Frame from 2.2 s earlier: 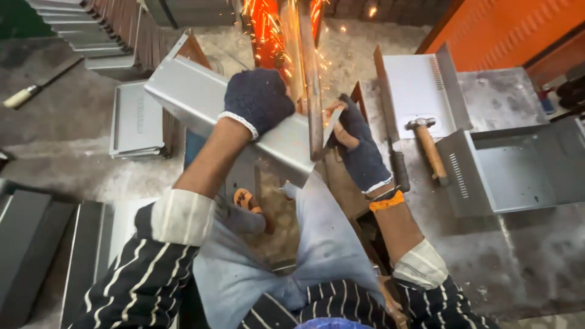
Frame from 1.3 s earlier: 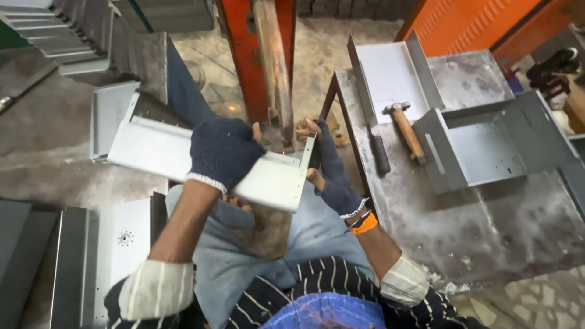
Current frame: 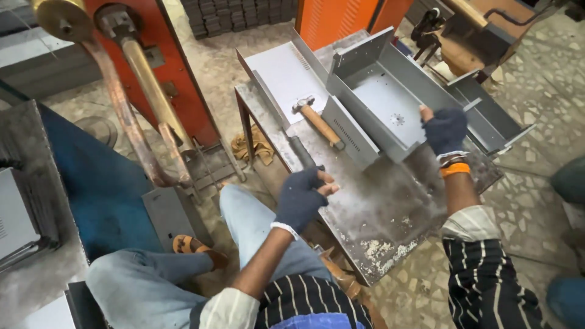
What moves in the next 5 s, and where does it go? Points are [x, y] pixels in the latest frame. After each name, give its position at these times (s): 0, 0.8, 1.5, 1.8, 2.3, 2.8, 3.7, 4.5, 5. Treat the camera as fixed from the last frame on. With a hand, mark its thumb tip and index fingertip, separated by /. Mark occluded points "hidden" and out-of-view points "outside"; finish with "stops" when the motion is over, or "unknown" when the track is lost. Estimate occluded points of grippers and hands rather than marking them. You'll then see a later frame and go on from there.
grey U-shaped sheet-metal chassis: [59, 313] [59, 313] outside outside outside [103, 169] [157, 162] [153, 146] [165, 146]
small grey vented end panel: [13, 215] [13, 215] [13, 215] [13, 215] [13, 215] [13, 215] [13, 215] outside [109, 227]
left hand: [336, 186]/[332, 182] [108, 247]/[95, 240] outside outside [1, 259]/outside [142, 214]/[120, 198] [122, 208]/[157, 202] [40, 235]/[30, 232] [138, 232]/[148, 221]
right hand: [421, 105]/[428, 120] [133, 250]/[117, 247] [87, 307]/[73, 297] [67, 323]/outside [83, 289]/[36, 235] [251, 180]/[228, 151] [213, 196]/[209, 185] [212, 193]/[212, 187] [219, 197]/[218, 188]

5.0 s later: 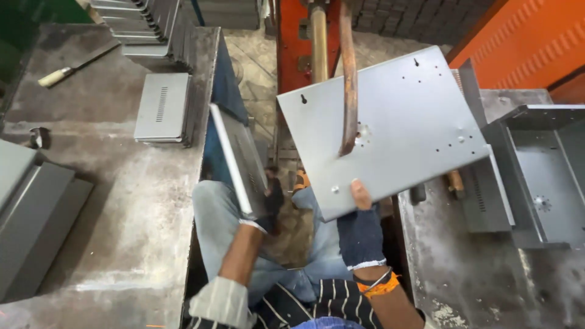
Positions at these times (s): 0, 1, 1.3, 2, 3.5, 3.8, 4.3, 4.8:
grey U-shaped sheet-metal chassis: [384, 133] [370, 131] [379, 119] [390, 89] [366, 117] [377, 104] [380, 95] [384, 89]
small grey vented end panel: [239, 163] [295, 158] [312, 144] [325, 104] [362, 182] [369, 166] [372, 150] [382, 149]
left hand: [250, 177]/[263, 172] [285, 163]/[305, 159] [331, 208]/[294, 145] [343, 166]/[306, 110] [288, 157]/[296, 132] [303, 147]/[315, 139] [308, 142]/[316, 135] [321, 145]/[327, 131]
right hand: [358, 190]/[355, 180] [342, 206]/[349, 184] [365, 175]/[357, 163] [372, 138]/[363, 129] [418, 152]/[403, 145] [429, 137]/[419, 133] [430, 137]/[418, 127] [437, 126]/[417, 116]

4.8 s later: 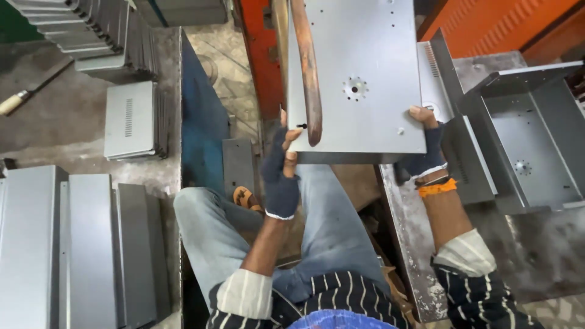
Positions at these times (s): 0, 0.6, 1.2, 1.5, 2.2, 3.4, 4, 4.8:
grey U-shaped sheet-metal chassis: [355, 80] [356, 81] [326, 80] [304, 86] [275, 91] [269, 120] [267, 126] [265, 128]
small grey vented end panel: [352, 158] [358, 160] [336, 159] [312, 167] [273, 168] [282, 186] [280, 190] [279, 193]
ball-peen hammer with light wooden handle: [437, 143] [437, 143] [437, 143] [437, 143] [437, 143] [426, 130] [407, 209] [398, 225]
left hand: [295, 151]/[300, 134] [297, 156]/[294, 130] [288, 165]/[262, 131] [265, 166]/[246, 140] [196, 161]/[205, 138] [218, 180]/[227, 169] [200, 163]/[224, 148] [201, 170]/[220, 151]
right hand: [415, 111]/[394, 102] [416, 108]/[400, 107] [386, 105]/[372, 106] [365, 114]/[346, 108] [336, 119]/[320, 119] [417, 122]/[425, 131] [366, 215]/[379, 196] [369, 199]/[375, 174]

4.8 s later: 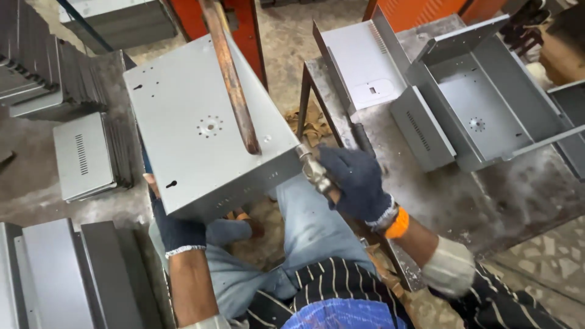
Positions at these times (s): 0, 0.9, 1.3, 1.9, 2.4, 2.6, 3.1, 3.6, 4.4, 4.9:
grey U-shaped sheet-metal chassis: [212, 128] [205, 130] [205, 132] [246, 104] [264, 128] [278, 140] [313, 103] [322, 100] [324, 107] [311, 94]
small grey vented end panel: [239, 190] [238, 189] [237, 187] [259, 174] [231, 166] [231, 152] [243, 146] [248, 155] [251, 163] [243, 148]
ball-peen hammer with light wooden handle: [334, 192] [344, 162] [370, 125] [363, 118] stops
left hand: [150, 181]/[170, 159] [141, 189]/[169, 174] [144, 190]/[171, 171] [180, 143]/[201, 151] [212, 153]/[195, 146] [225, 132]/[197, 108] [246, 143]/[226, 106] [255, 161]/[233, 124] [257, 167]/[240, 131] [245, 141]/[227, 113]
right hand: [316, 175]/[317, 150] [331, 129]/[323, 148] [359, 109]/[358, 114] [307, 85]/[293, 87] [303, 144]/[324, 112] [273, 109]/[273, 92] [258, 93]/[283, 104] [265, 110]/[290, 114] [267, 115]/[289, 122] [257, 98]/[278, 102]

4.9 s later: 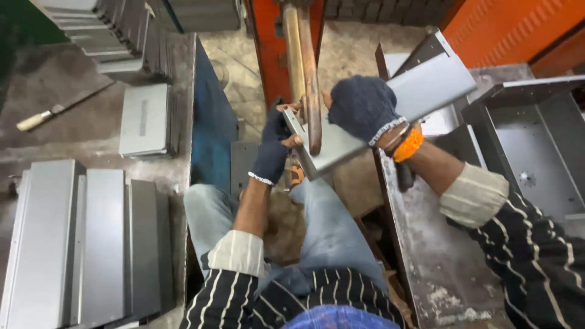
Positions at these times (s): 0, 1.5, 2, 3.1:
grey U-shaped sheet-metal chassis: [379, 108] [312, 182] [227, 121] [228, 122]
small grey vented end panel: [300, 144] [316, 194] [315, 167] [320, 159]
left hand: [303, 138]/[291, 108] [242, 160]/[251, 171] [289, 113]/[271, 121] [285, 110]/[270, 117]
right hand: [327, 101]/[345, 108] [360, 159]/[357, 157] [312, 171]/[327, 122] [314, 166]/[329, 122]

